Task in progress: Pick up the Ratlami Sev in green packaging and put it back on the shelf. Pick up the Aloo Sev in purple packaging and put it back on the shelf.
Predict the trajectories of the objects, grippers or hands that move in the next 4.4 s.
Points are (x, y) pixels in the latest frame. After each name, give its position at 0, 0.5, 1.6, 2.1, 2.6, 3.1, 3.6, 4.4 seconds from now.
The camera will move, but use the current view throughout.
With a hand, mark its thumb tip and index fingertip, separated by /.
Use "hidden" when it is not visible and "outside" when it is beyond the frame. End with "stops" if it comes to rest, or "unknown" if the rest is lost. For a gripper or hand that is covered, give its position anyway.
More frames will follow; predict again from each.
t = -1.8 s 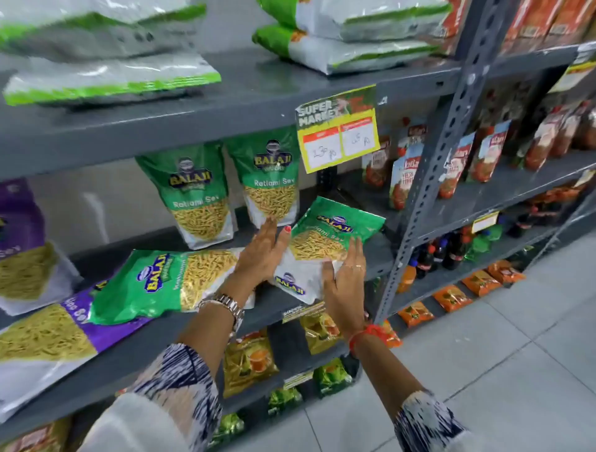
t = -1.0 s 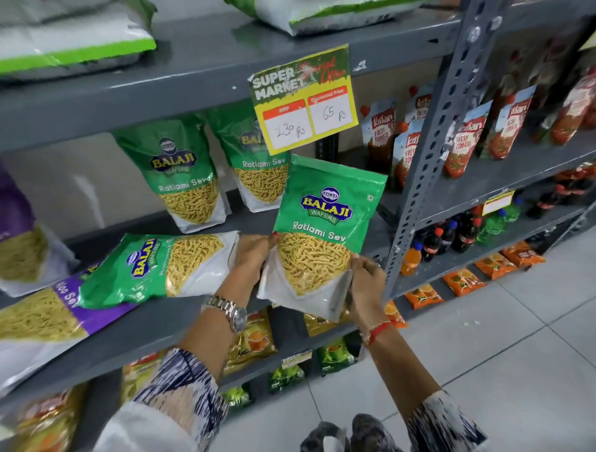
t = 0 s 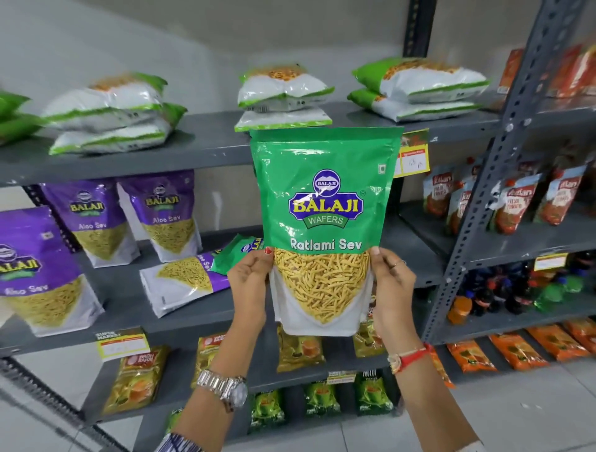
green Balaji Ratlami Sev pouch: (323, 233) (351, 253) (385, 216) stops
green Balaji Ratlami Sev pouch: (238, 253) (238, 253) (238, 253) (271, 261) (272, 268) (281, 250) (295, 247) (316, 228)
left hand: (271, 254)/(278, 256) (311, 274)/(318, 273) (279, 248)/(275, 240) (260, 267)/(262, 273) (244, 284)/(249, 283) (236, 260)/(246, 249) (256, 253)/(267, 249) (277, 230)/(280, 226)
right hand: (373, 251)/(363, 251) (389, 265)/(384, 265) (362, 235)/(360, 228) (297, 239)/(298, 243) (306, 267)/(303, 266) (326, 270)/(324, 270) (329, 262)/(326, 261) (345, 242)/(347, 238)

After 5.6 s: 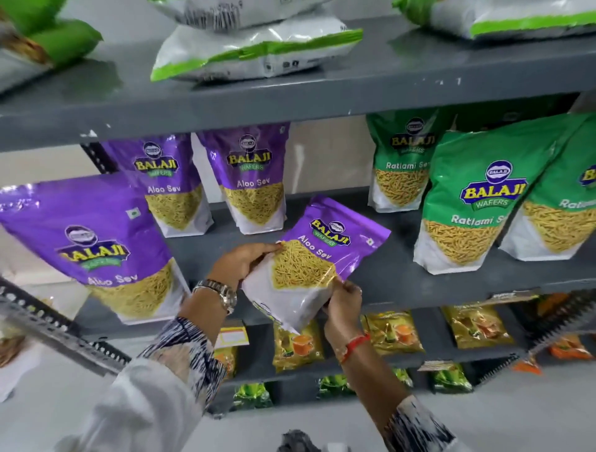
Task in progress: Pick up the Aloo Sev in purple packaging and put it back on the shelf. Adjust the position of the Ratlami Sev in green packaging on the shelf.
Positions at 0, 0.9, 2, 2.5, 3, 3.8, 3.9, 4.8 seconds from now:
green Balaji Ratlami Sev pouch: (565, 196) (565, 196) (565, 196) (565, 196) (565, 196) (577, 197) (582, 199) outside
purple Balaji Aloo Sev pouch: (312, 261) (341, 278) (243, 241) (241, 258) stops
left hand: (285, 252)/(284, 258) (281, 319)/(297, 325) (202, 272)/(199, 261) (248, 291)/(220, 290) (507, 259)/(500, 248) (525, 221)/(525, 214) (525, 224)/(515, 218) (444, 242)/(420, 237)
right hand: (332, 278)/(327, 284) (407, 297)/(411, 300) (289, 248)/(284, 247) (338, 269)/(339, 252) (574, 256)/(577, 247) outside outside (526, 242)/(518, 226)

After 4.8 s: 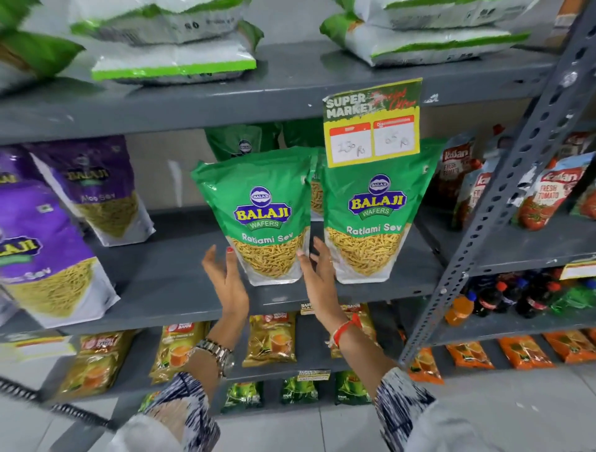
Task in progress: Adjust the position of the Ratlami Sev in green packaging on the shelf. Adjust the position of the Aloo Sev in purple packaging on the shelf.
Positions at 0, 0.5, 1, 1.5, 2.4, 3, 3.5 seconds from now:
purple Balaji Aloo Sev pouch: (39, 259) (39, 259) (39, 259) (39, 259) (47, 256) (49, 249) (46, 249)
left hand: (230, 251)/(221, 247) (226, 236)/(225, 228) (229, 240)/(229, 228) (206, 257)/(202, 244) (13, 287)/(14, 275) (22, 284)/(27, 272) outside
right hand: (298, 252)/(309, 238) (287, 239)/(292, 230) (292, 243)/(291, 234) (271, 278)/(277, 269) (54, 266)/(87, 254) (76, 264)/(100, 252) outside

